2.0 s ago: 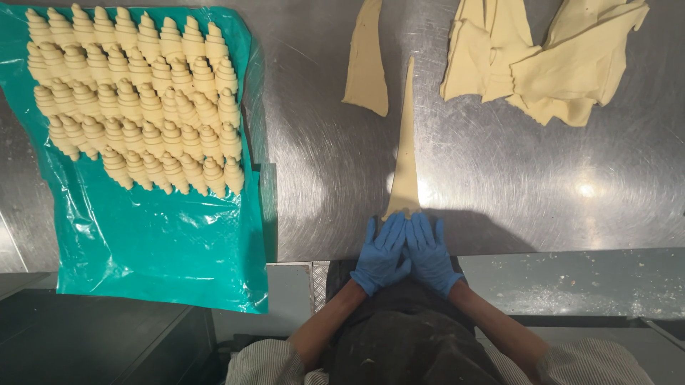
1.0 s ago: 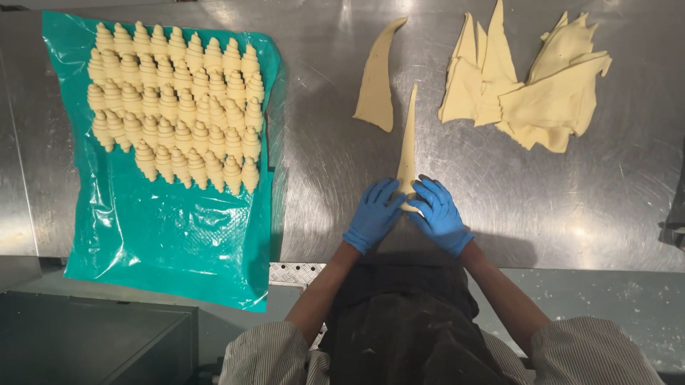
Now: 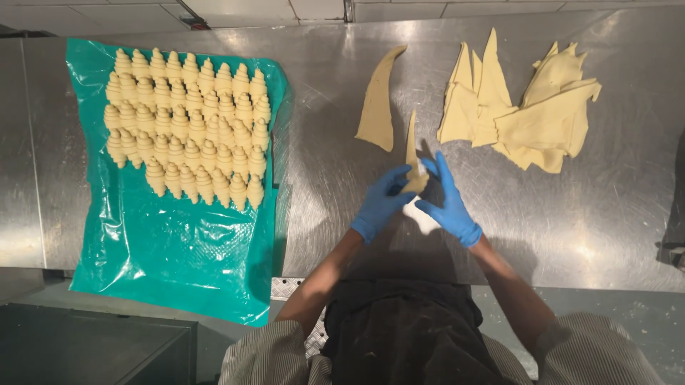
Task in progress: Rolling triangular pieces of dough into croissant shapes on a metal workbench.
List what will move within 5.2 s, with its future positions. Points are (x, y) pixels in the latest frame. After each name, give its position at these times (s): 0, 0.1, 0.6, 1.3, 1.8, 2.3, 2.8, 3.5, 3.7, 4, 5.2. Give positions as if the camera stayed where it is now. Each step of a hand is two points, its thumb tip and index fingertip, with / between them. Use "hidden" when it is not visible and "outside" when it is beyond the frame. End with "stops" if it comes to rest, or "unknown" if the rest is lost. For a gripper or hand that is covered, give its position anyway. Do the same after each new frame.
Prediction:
dough triangle rolled into a croissant: (414, 181) (414, 184) (415, 194) (423, 199) (426, 198) (427, 200) (432, 198) (429, 196) (427, 197) (427, 195) (230, 213)
left hand: (412, 198)/(406, 168) (410, 191)/(410, 172) (412, 202)/(417, 185) (415, 205)/(421, 190) (418, 205)/(427, 189) (422, 204)/(435, 191) (421, 205)/(435, 190) (418, 203)/(434, 186) (418, 202)/(431, 184) (416, 199)/(431, 182) (225, 222)/(228, 213)
right hand: (420, 201)/(444, 155) (413, 201)/(430, 150) (431, 209)/(424, 171) (437, 211)/(432, 171) (437, 207)/(431, 173) (448, 206)/(438, 177) (450, 204)/(444, 176) (454, 196)/(451, 163) (453, 193)/(450, 160) (446, 195)/(445, 160) (330, 206)/(320, 176)

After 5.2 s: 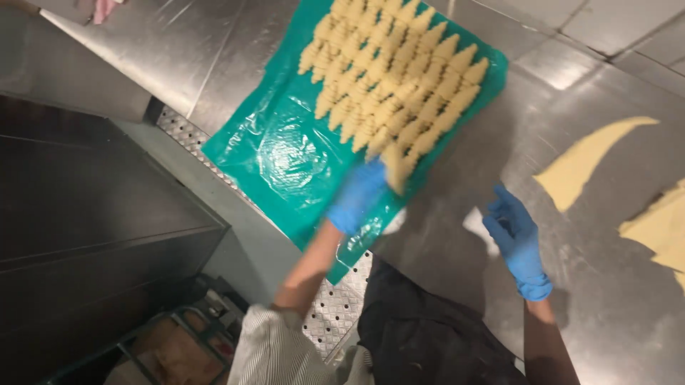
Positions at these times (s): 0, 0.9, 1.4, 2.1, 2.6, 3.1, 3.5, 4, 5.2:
dough triangle rolled into a croissant: (395, 168) (312, 100) (330, 89) stops
dough triangle rolled into a croissant: (669, 237) (669, 237) (669, 237) outside (684, 303) (531, 299) (508, 286) (567, 277) (532, 252)
left hand: (382, 171)/(386, 165) (314, 105)/(312, 92) (341, 119)/(335, 109) (532, 272)/(540, 258) (634, 267)/(670, 313) (527, 316)/(541, 301) (489, 296)/(498, 292) (549, 299)/(553, 287) (522, 329)/(537, 289)
right hand: (485, 222)/(498, 191) (530, 248)/(545, 225) outside (677, 271)/(660, 278) outside/(678, 317) (565, 304)/(544, 290) (545, 273)/(540, 264) (631, 244)/(617, 236) (563, 230)/(555, 223)

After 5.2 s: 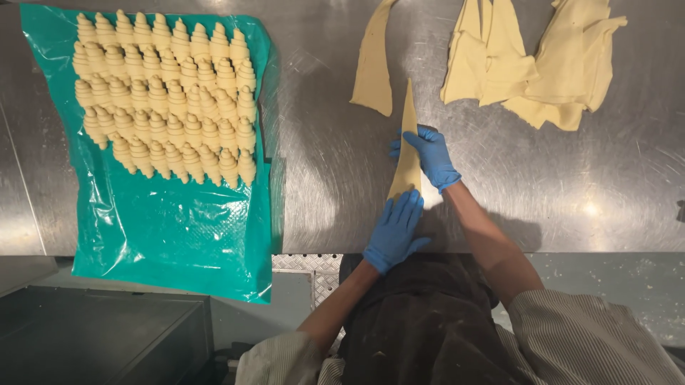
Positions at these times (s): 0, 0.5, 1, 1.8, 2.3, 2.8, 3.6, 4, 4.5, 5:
dough triangle rolled into a croissant: (407, 166) (406, 162) (408, 163) (412, 178) (423, 191) (411, 200) (421, 246) (425, 230) (407, 207) (401, 179)
left hand: (429, 240)/(418, 200) (430, 241)/(418, 198) (427, 242)/(421, 202) (426, 195)/(391, 163) (431, 205)/(440, 198) (384, 149)/(423, 139) (424, 262)/(430, 251) (426, 260)/(432, 244) (405, 234)/(409, 229) (418, 252)/(408, 220)
right hand: (406, 136)/(399, 133) (406, 109)/(400, 108) (406, 114)/(426, 114) (410, 125)/(424, 117) (459, 185)/(447, 186) (420, 220)/(414, 212) (455, 242)/(441, 255) (420, 176)/(420, 176) (414, 153)/(408, 148) (406, 127)/(400, 126)

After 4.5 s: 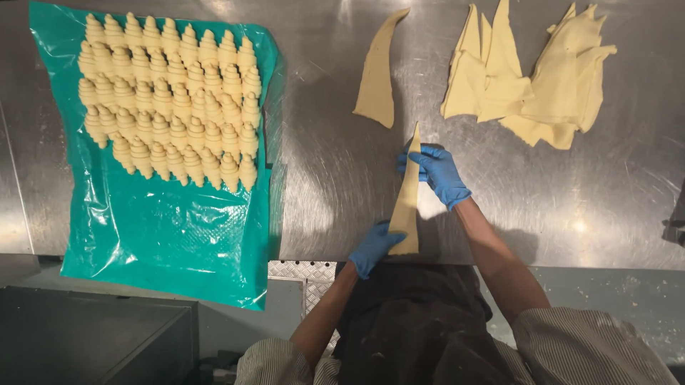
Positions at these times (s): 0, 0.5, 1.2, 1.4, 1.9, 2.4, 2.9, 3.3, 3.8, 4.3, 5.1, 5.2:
dough triangle rolled into a croissant: (406, 209) (401, 180) (409, 181) (416, 183) (413, 183) (413, 179) (412, 178) (411, 183) (409, 192) (411, 186) (436, 190) (432, 191)
left hand: (403, 236)/(407, 231) (417, 252)/(407, 221) (421, 254)/(402, 207) (413, 252)/(391, 206) (411, 269)/(407, 229) (410, 252)/(410, 204) (412, 242)/(409, 205) (417, 225)/(408, 190) (401, 212)/(406, 193) (407, 205)/(416, 178) (426, 196)/(436, 182) (429, 200)/(434, 182)
right hand: (413, 155)/(408, 151) (406, 129)/(400, 128) (429, 100)/(435, 76) (425, 223)/(441, 197) (405, 257)/(412, 231) (400, 234)/(415, 206) (408, 235)/(414, 208) (412, 216)/(416, 196) (412, 213)/(412, 199) (413, 203)/(417, 186) (447, 203)/(442, 160) (445, 207)/(441, 162)

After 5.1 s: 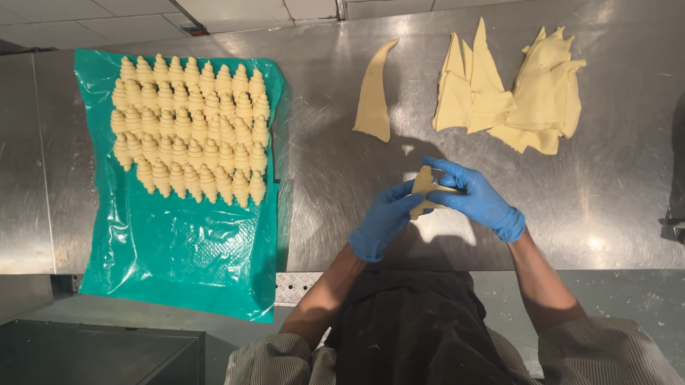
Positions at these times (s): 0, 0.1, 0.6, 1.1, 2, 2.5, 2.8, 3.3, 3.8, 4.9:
dough triangle rolled into a croissant: (424, 189) (421, 191) (429, 195) (428, 195) (432, 194) (432, 192) (421, 193) (307, 219) (132, 182) (131, 180)
left hand: (414, 194)/(425, 183) (418, 199)/(423, 183) (419, 201)/(426, 190) (425, 204)/(431, 188) (423, 199)/(432, 183) (423, 201)/(431, 182) (409, 202)/(419, 183) (302, 238)/(298, 219) (139, 191)/(123, 182) (151, 195)/(134, 186)
right hand: (433, 199)/(426, 160) (431, 203)/(427, 162) (441, 208)/(440, 173) (444, 203)/(441, 171) (453, 195)/(453, 175) (452, 191)/(449, 163) (438, 189)/(436, 163) (332, 204)/(319, 181) (356, 198)/(353, 175) (494, 187)/(503, 175)

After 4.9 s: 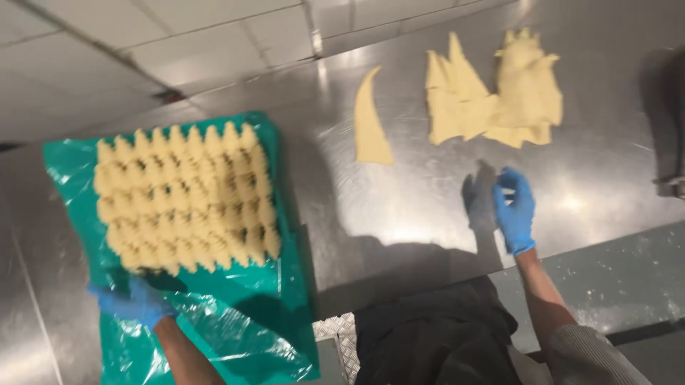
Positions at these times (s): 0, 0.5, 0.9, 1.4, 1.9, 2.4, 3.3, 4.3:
flat dough triangle: (524, 96) (524, 96) (513, 91) (517, 88) (565, 39) (471, 139) (404, 233) (396, 225)
left hand: (150, 270)/(129, 265) (412, 246)/(400, 222) (461, 232)/(457, 210) (530, 138)/(514, 100) (590, 40)/(578, 30) (482, 138)/(471, 115) (406, 261)/(399, 250) (430, 288)/(414, 250)
right hand: (498, 186)/(502, 173) (502, 135)/(528, 114) (528, 126)/(522, 102) (532, 95)/(524, 90) (613, 11)/(599, 1) (571, 120)/(545, 161) (401, 226)/(395, 222) (392, 195)/(388, 194)

